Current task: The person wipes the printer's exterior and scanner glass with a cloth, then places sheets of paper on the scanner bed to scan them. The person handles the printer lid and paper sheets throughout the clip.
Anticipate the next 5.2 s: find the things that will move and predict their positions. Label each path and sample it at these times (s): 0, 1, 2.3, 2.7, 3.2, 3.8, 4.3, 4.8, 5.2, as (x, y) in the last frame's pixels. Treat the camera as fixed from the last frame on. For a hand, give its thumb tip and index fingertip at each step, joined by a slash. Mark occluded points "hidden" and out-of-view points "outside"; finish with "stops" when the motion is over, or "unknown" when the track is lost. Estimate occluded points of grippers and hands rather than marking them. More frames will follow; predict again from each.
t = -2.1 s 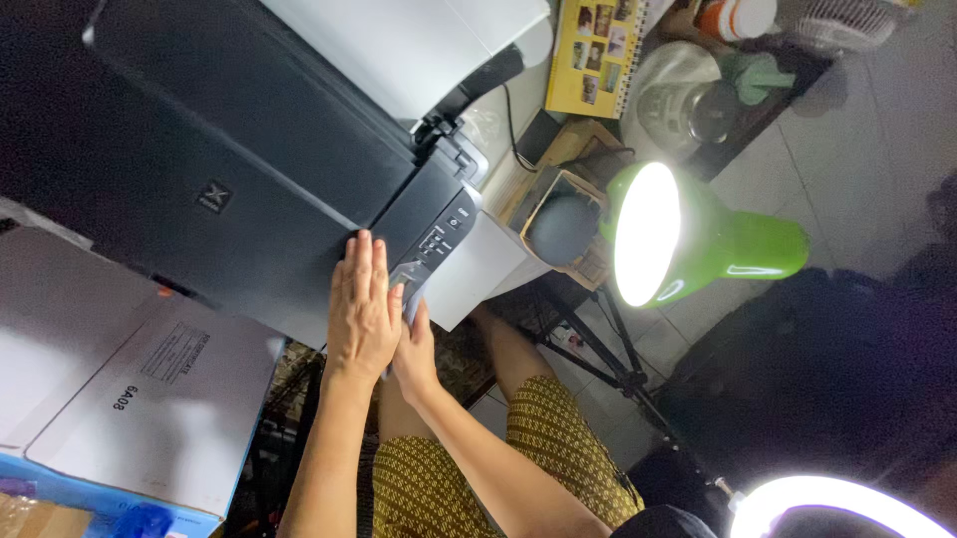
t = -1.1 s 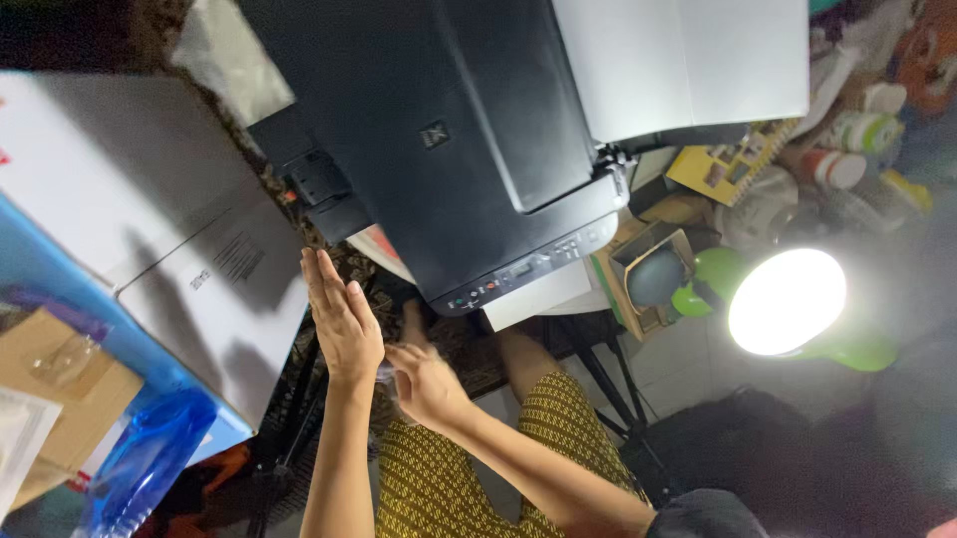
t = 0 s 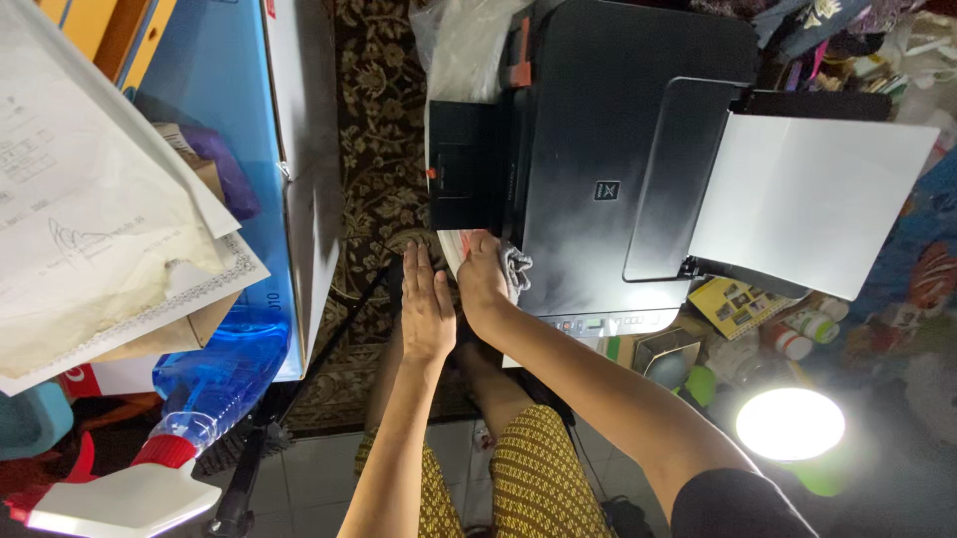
grey cleaning cloth: (514, 269) (512, 250) (646, 123) (620, 108) (559, 257) (566, 150) (524, 306) (541, 237) (545, 294)
left hand: (437, 274)/(420, 247) (481, 238)/(464, 210) (533, 210)/(523, 182) (525, 205)/(508, 174) (516, 217)/(496, 189) (509, 209)/(487, 176) (476, 240)/(459, 211) (463, 255)/(449, 228) (462, 261)/(450, 233)
right hand: (480, 303)/(485, 283) (543, 268)/(513, 250) (648, 150)/(657, 122) (630, 148)/(620, 106) (605, 272)/(589, 255) (579, 188)/(562, 149) (561, 321)/(539, 293) (564, 275)/(545, 242) (579, 320)/(561, 294)

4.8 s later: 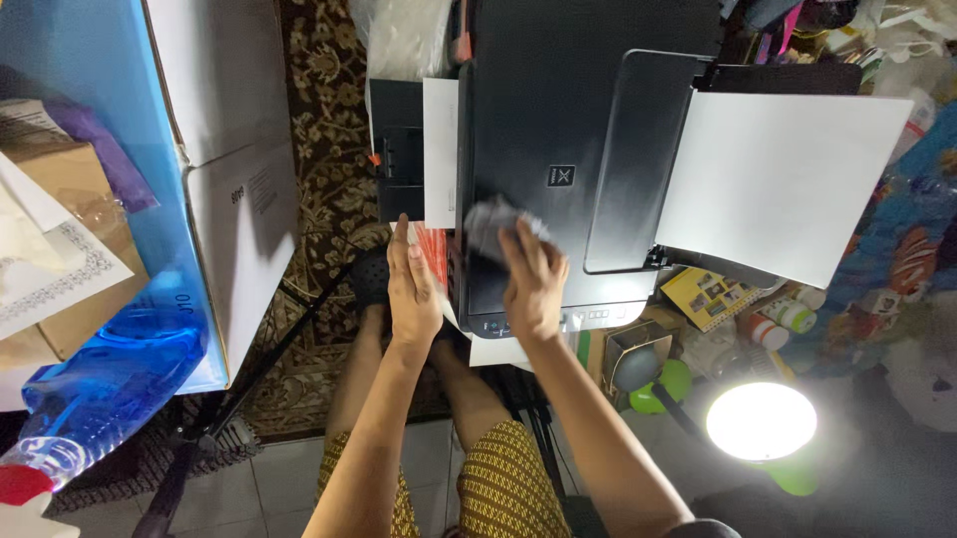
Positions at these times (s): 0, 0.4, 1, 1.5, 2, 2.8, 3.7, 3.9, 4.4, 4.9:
grey cleaning cloth: (501, 229) (505, 288) (472, 312) (529, 381) (536, 357) (529, 347) stops
smooth white printed sheet: (440, 154) (440, 154) (440, 154) (440, 154) (440, 154) (440, 154) (400, 153) (403, 153) (361, 133) (188, 292)
left hand: (413, 248)/(402, 220) (411, 255)/(403, 224) (425, 272)/(420, 239) (517, 383)/(514, 351) (528, 379)/(530, 341) (391, 324)/(342, 285) (376, 211)/(372, 211) (380, 212)/(380, 212) (332, 231)/(324, 215) (151, 471)/(170, 391)
right hand: (526, 268)/(504, 234) (541, 315)/(521, 288) (499, 355)/(490, 313) (538, 384)/(529, 365) (543, 348)/(544, 338) (581, 376)/(627, 324) (389, 278)/(404, 244) (395, 265)/(402, 242) (365, 268)/(375, 219) (397, 253)/(466, 151)

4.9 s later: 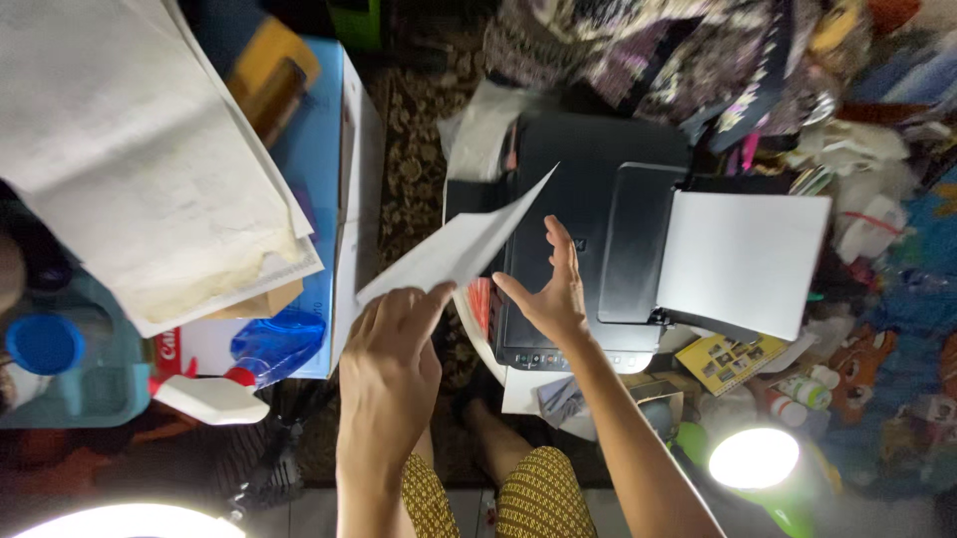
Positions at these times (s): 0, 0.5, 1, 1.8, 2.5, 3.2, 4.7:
smooth white printed sheet: (456, 247) (508, 344) (351, 258) (231, 206) (211, 204) (199, 210) (199, 210)
black scanner lid: (592, 236) (592, 236) (592, 236) (592, 236) (592, 236) (592, 236) (567, 217)
left hand: (416, 330)/(444, 285) outside (231, 383)/(185, 336) (158, 342)/(138, 313) (105, 326)/(37, 314) (226, 279)/outside (551, 252)/(518, 237)
right hand: (499, 280)/(549, 221) (580, 350)/(566, 312) (462, 213)/(448, 219) (301, 214)/(303, 187) (269, 238)/(264, 186) (845, 244)/outside (596, 313)/(616, 293)

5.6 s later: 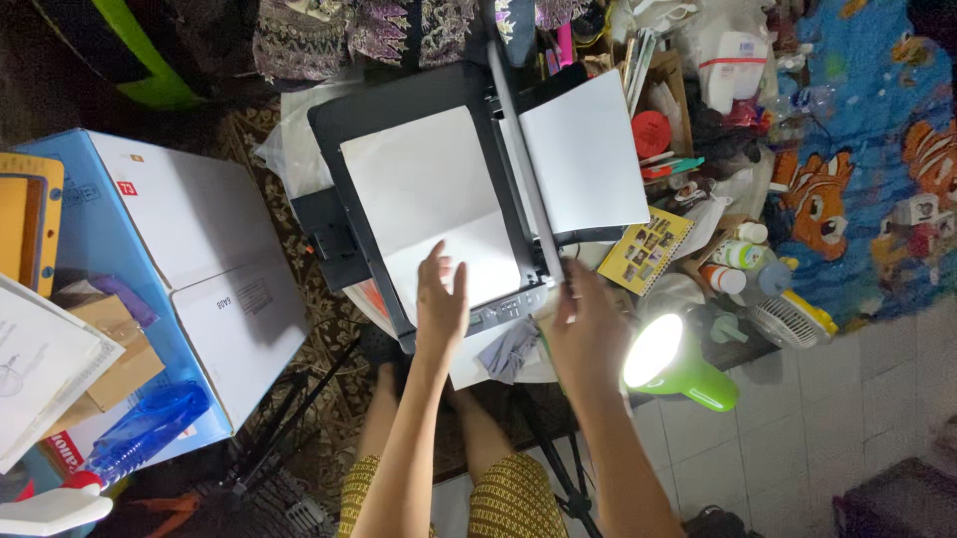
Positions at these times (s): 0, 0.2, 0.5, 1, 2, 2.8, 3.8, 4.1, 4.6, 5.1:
black scanner lid: (523, 157) (575, 152) (597, 147) (579, 165) stops
creased stamped letter: (431, 214) (431, 214) (431, 214) (420, 218) (321, 263) outside outside outside stops
left hand: (460, 266)/(440, 243) (427, 279)/(395, 266) (408, 271)/(373, 262) (395, 257)/(384, 251) (240, 355)/(201, 336) outside outside outside outside (395, 376)/(352, 362)
right hand: (563, 290)/(570, 263) (629, 269)/(653, 240) (638, 248)/(689, 219) (474, 267)/(493, 239) (398, 305)/(391, 286) outside (77, 349)/(38, 320) outside (247, 422)/(300, 311) (597, 402)/(632, 376)

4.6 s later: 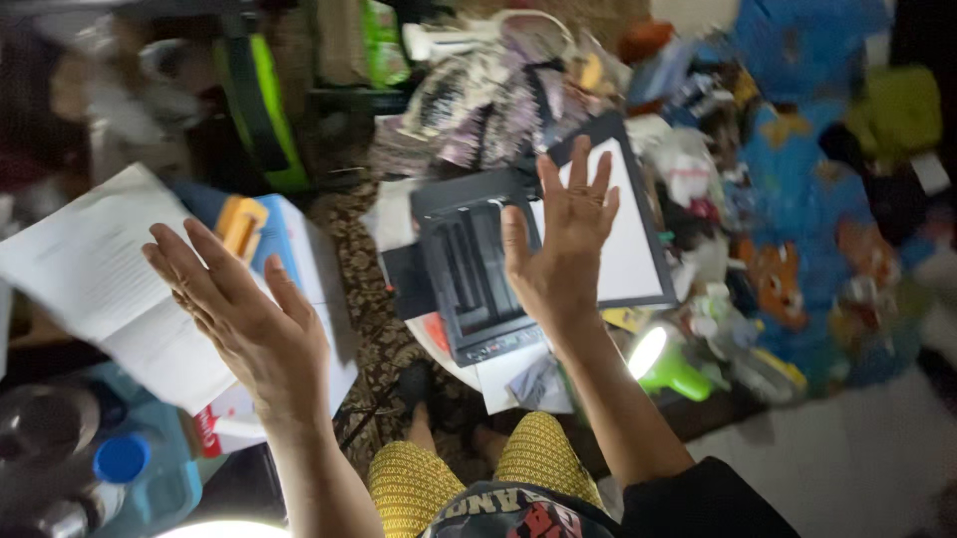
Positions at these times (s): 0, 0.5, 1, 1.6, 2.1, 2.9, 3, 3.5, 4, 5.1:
stapled white paper sheets: (511, 381) (511, 381) (511, 381) (500, 405) (504, 413) (513, 366) (516, 364) (503, 361) (530, 334) (508, 332)
left hand: (274, 254)/(189, 221) (512, 276)/(498, 253) (486, 376)/(478, 371) (487, 404)/(476, 409) (480, 432)/(472, 430) (474, 400)/(472, 405) (471, 398)/(470, 408) (436, 382)/(440, 385) (447, 352)/(465, 340) (462, 323)/(471, 314)
right hand: (509, 210)/(544, 160) (630, 315)/(651, 299) (538, 379)/(554, 370) (526, 395)/(541, 383) (536, 393)/(546, 381) (563, 390)/(573, 370) (568, 387)/(578, 369) (602, 377)/(580, 390) (577, 381)/(558, 367) (554, 332)/(542, 329)

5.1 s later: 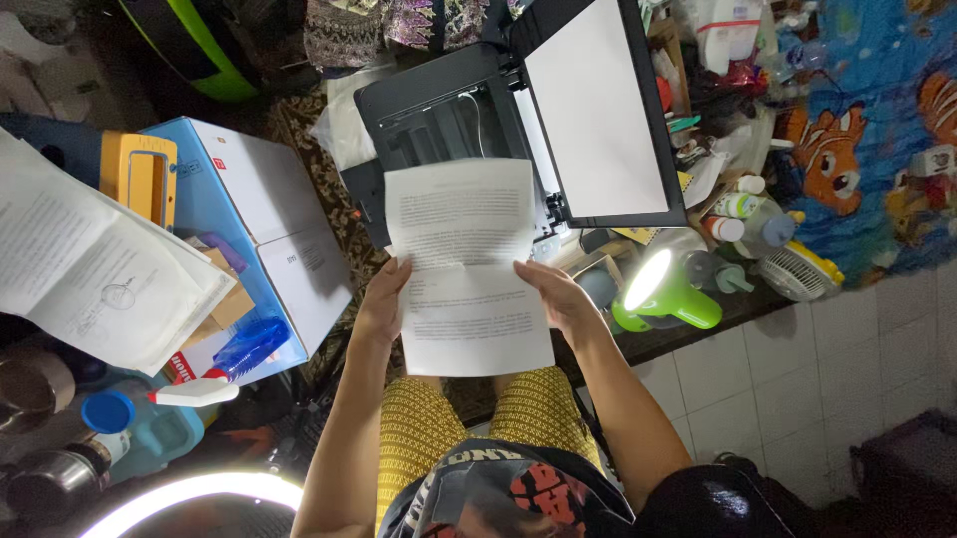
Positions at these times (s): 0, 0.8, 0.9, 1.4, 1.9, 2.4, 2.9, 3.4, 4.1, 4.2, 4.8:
stapled white paper sheets: (467, 266) (480, 239) (467, 240) (458, 248) (441, 249) (435, 249) (433, 251) (430, 244) (411, 255) (410, 276) (387, 299)
left hand: (409, 262)/(422, 249) (452, 266)/(450, 247) (448, 267)/(446, 246) (427, 276)/(435, 267) (427, 268)/(429, 254) (438, 276)/(436, 265) (431, 277)/(426, 261) (418, 272)/(416, 266) (336, 290)/(348, 305) (339, 299)/(349, 313) (293, 250)/(310, 247)
right hand: (518, 262)/(511, 256) (474, 264)/(469, 265) (459, 272)/(452, 264) (445, 285)/(441, 272) (448, 281)/(442, 269) (447, 286)/(443, 272) (447, 285)/(440, 278) (448, 281)/(447, 278) (535, 224)/(551, 187) (505, 243)/(510, 197) (475, 328)/(476, 331)

